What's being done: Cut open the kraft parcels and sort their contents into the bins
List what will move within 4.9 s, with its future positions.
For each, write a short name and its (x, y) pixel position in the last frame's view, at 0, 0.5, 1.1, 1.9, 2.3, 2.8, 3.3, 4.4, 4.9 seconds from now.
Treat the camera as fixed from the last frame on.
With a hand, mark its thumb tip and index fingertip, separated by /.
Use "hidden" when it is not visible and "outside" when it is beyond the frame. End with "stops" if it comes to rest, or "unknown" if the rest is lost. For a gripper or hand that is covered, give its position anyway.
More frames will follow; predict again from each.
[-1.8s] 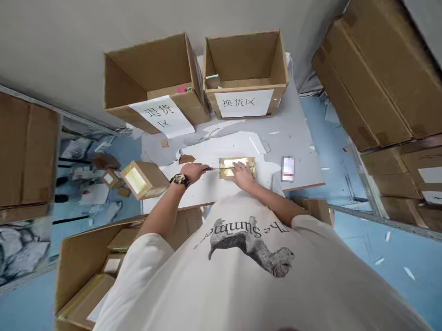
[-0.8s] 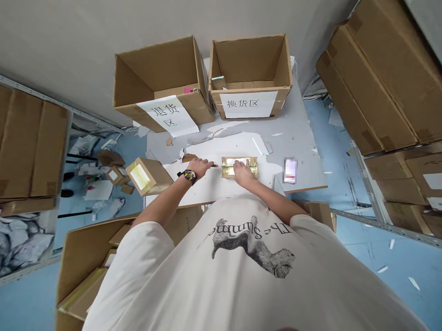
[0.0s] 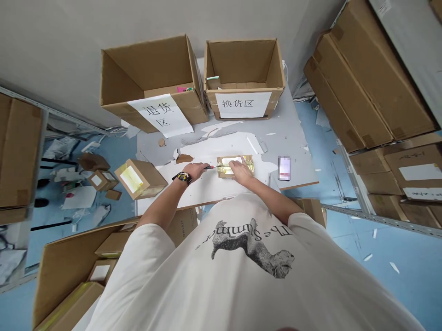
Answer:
small kraft parcel with yellow tape: (235, 166) (236, 166) (235, 167) (226, 163) stops
red and black utility knife: (209, 167) (206, 163) (260, 172) (257, 163) stops
left hand: (205, 170)/(210, 166) (205, 164)/(208, 163) (241, 181)/(247, 172) (233, 173)/(235, 162) (243, 170)/(237, 165) (243, 171)/(240, 165) (242, 171)/(240, 165) (244, 169)/(242, 164) (242, 167)/(241, 163)
right hand: (234, 176)/(228, 169) (230, 174)/(228, 165) (259, 166)/(257, 170) (257, 162)/(255, 163) (257, 164)/(254, 164) stops

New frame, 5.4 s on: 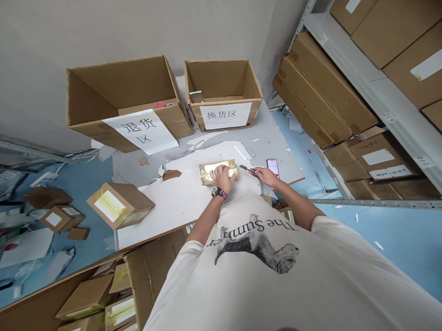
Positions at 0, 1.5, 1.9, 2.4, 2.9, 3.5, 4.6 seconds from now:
small kraft parcel with yellow tape: (218, 172) (220, 171) (220, 172) (218, 171) (218, 171) (219, 171) (229, 169)
red and black utility knife: (251, 171) (239, 166) (244, 167) (248, 172) (241, 168) (251, 161) (207, 175)
left hand: (234, 175)/(232, 170) (226, 170)/(230, 160) (227, 167)/(230, 160) (226, 166)/(229, 160) (226, 167)/(229, 160) (228, 169)/(230, 162) (213, 172)/(217, 174)
right hand: (256, 172)/(251, 171) (234, 173)/(236, 164) (245, 167)/(242, 164) (252, 177)/(245, 169) (246, 173)/(239, 165) (252, 166)/(249, 157) (233, 176)/(228, 169)

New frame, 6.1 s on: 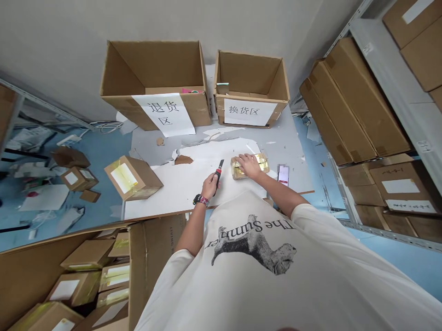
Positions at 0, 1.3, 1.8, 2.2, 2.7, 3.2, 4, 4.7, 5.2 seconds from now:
red and black utility knife: (218, 173) (228, 174) (228, 173) (230, 171) (226, 172) (222, 176) (225, 171) (223, 165) (217, 167)
left hand: (217, 173)/(220, 175) (227, 179)/(227, 172) (227, 178)/(228, 170) (227, 176)/(229, 169) (223, 175)/(226, 169) (220, 181)/(223, 173) (221, 175)/(225, 168) (219, 167)/(225, 162) (214, 170)/(218, 164)

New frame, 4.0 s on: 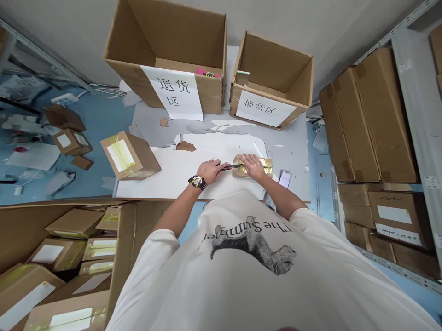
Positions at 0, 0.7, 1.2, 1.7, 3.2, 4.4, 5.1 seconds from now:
small kraft parcel with yellow tape: (252, 166) (252, 167) (252, 167) (250, 164) (245, 165) (245, 168) (245, 173)
red and black utility knife: (227, 167) (225, 161) (220, 162) (218, 162) (221, 163) hidden hidden
left hand: (222, 171)/(227, 164) (222, 162)/(228, 157) (215, 164)/(221, 158) (218, 167)/(218, 160) (224, 163)/(229, 162) (231, 175)/(231, 166) (233, 181)/(229, 161)
right hand: (245, 164)/(238, 158) (244, 165)/(237, 157) (246, 163)/(241, 157) (268, 154)/(265, 149) (253, 173)/(253, 169) (262, 176)/(261, 172) (240, 177)/(235, 165)

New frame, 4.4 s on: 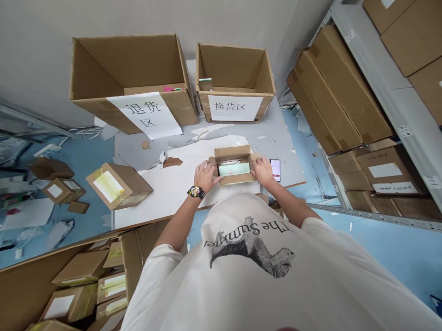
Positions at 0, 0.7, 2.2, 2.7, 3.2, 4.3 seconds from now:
small kraft parcel with yellow tape: (233, 166) (236, 171) (231, 151) stops
red and black utility knife: hidden hidden hidden (207, 163) (206, 177) (206, 177)
green and white product box: (234, 168) (230, 168) (250, 147) (237, 171) (230, 178) (227, 179)
left hand: (222, 176)/(220, 168) (226, 181)/(218, 164) (224, 165)/(221, 154) (219, 166)/(216, 154) (230, 185)/(226, 167) (232, 181)/(228, 167)
right hand: (252, 169)/(251, 166) (233, 177)/(225, 166) (245, 156)/(253, 141) (231, 180)/(237, 167) (229, 183)/(230, 169) (234, 179)/(227, 173)

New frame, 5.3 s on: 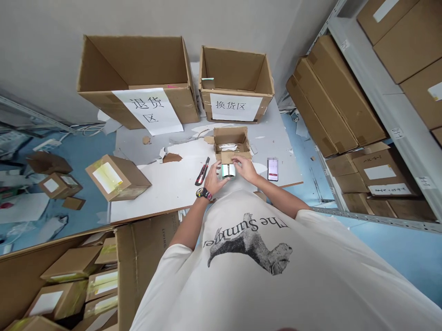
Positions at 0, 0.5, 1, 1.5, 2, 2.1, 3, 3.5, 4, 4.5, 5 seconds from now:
light blue bottle with silver lid: hidden hidden hidden (229, 171) (230, 169) (229, 167) (227, 142) (241, 134) (241, 133) (247, 142) (240, 148)
left hand: (228, 176)/(222, 162) (227, 179)/(230, 168) (229, 180)/(228, 171) (226, 175)/(227, 169) (231, 174)/(230, 168) (231, 173)/(231, 166) (228, 135)/(225, 126) (229, 125)/(230, 129) (233, 136)/(236, 146) (237, 143)/(243, 154) (237, 154)/(238, 152)
right hand: (235, 164)/(229, 160) (231, 176)/(229, 168) (232, 171)/(228, 168) (237, 170)/(232, 169) (239, 169)/(234, 167) (238, 169)/(234, 166) (229, 151)/(232, 137) (243, 130)/(243, 125) (249, 129)/(246, 124) (257, 129)/(243, 125) (253, 133)/(246, 134)

